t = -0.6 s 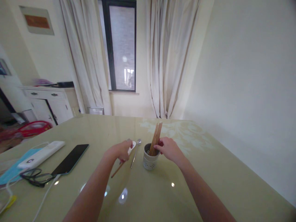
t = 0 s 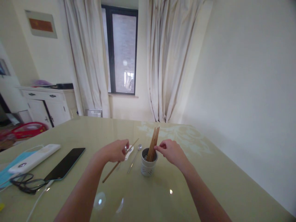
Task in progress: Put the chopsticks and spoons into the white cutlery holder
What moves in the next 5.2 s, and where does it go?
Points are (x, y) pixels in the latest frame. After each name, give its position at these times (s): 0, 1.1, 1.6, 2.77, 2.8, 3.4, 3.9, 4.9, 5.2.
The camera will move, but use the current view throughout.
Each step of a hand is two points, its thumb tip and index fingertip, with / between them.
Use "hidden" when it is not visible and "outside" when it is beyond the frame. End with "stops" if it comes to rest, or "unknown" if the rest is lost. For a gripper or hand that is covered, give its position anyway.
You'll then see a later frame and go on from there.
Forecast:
single wooden chopstick: (120, 161) (160, 145) (155, 147) hidden hidden hidden hidden hidden hidden
metal spoon: hidden (124, 149) (124, 149) (122, 152) (123, 152) (161, 140) (152, 151) stops
white ceramic spoon: (129, 152) (129, 152) (129, 152) (129, 152) (129, 152) (131, 152) (132, 151) (158, 138) (154, 148)
left hand: (121, 158)/(127, 151) (149, 153)/(149, 151) (150, 152)/(149, 153) (120, 153)/(121, 153) (120, 153)/(121, 152) (150, 141)/(149, 144) (131, 152)/(130, 150) (139, 144)/(138, 146) (136, 158)/(135, 158)
right hand: (155, 146)/(160, 151) (161, 138)/(161, 144) (154, 145)/(155, 151) (154, 145)/(156, 150) (154, 145)/(156, 150) (164, 131)/(162, 137) (155, 147)/(155, 149) (163, 133)/(161, 136) (157, 141)/(157, 145)

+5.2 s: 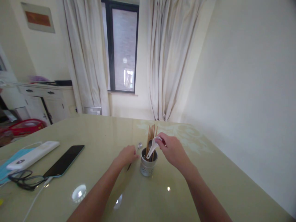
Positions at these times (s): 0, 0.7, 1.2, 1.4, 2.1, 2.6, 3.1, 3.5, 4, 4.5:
metal spoon: (151, 149) (151, 149) (151, 149) (151, 149) (151, 149) (156, 150) (164, 149) (183, 146) (188, 146) (190, 145)
white ceramic spoon: (154, 146) (154, 156) (154, 156) (154, 156) (154, 156) (159, 156) (166, 155) (184, 152) (191, 151) (193, 151)
long thin metal spoon: (135, 155) (131, 150) (158, 139) (156, 142) (148, 145) (151, 145) (158, 143) (178, 141) (185, 141) (186, 141)
white cutlery holder: (148, 164) (148, 164) (148, 164) (148, 164) (148, 164) (155, 163) (161, 161) (180, 155) (186, 156) (187, 158)
bunch of wooden chopsticks: (150, 142) (150, 142) (150, 142) (150, 142) (150, 142) (157, 143) (164, 142) (184, 139) (189, 139) (190, 139)
left hand: (136, 156)/(135, 156) (131, 149)/(131, 151) (156, 140)/(154, 144) (145, 144)/(142, 148) (143, 144)/(143, 150) (148, 166)/(151, 155) (145, 170)/(150, 159) (145, 168)/(149, 161) (146, 169)/(151, 163) (153, 180)/(157, 179)
right hand: (157, 139)/(157, 143) (155, 147)/(155, 148) (163, 130)/(158, 131) (160, 132)/(156, 134) (171, 152)/(168, 149) (149, 169)/(156, 153) (157, 163)/(163, 153) (174, 156)/(182, 151) (180, 153)/(196, 149) (143, 185)/(141, 169)

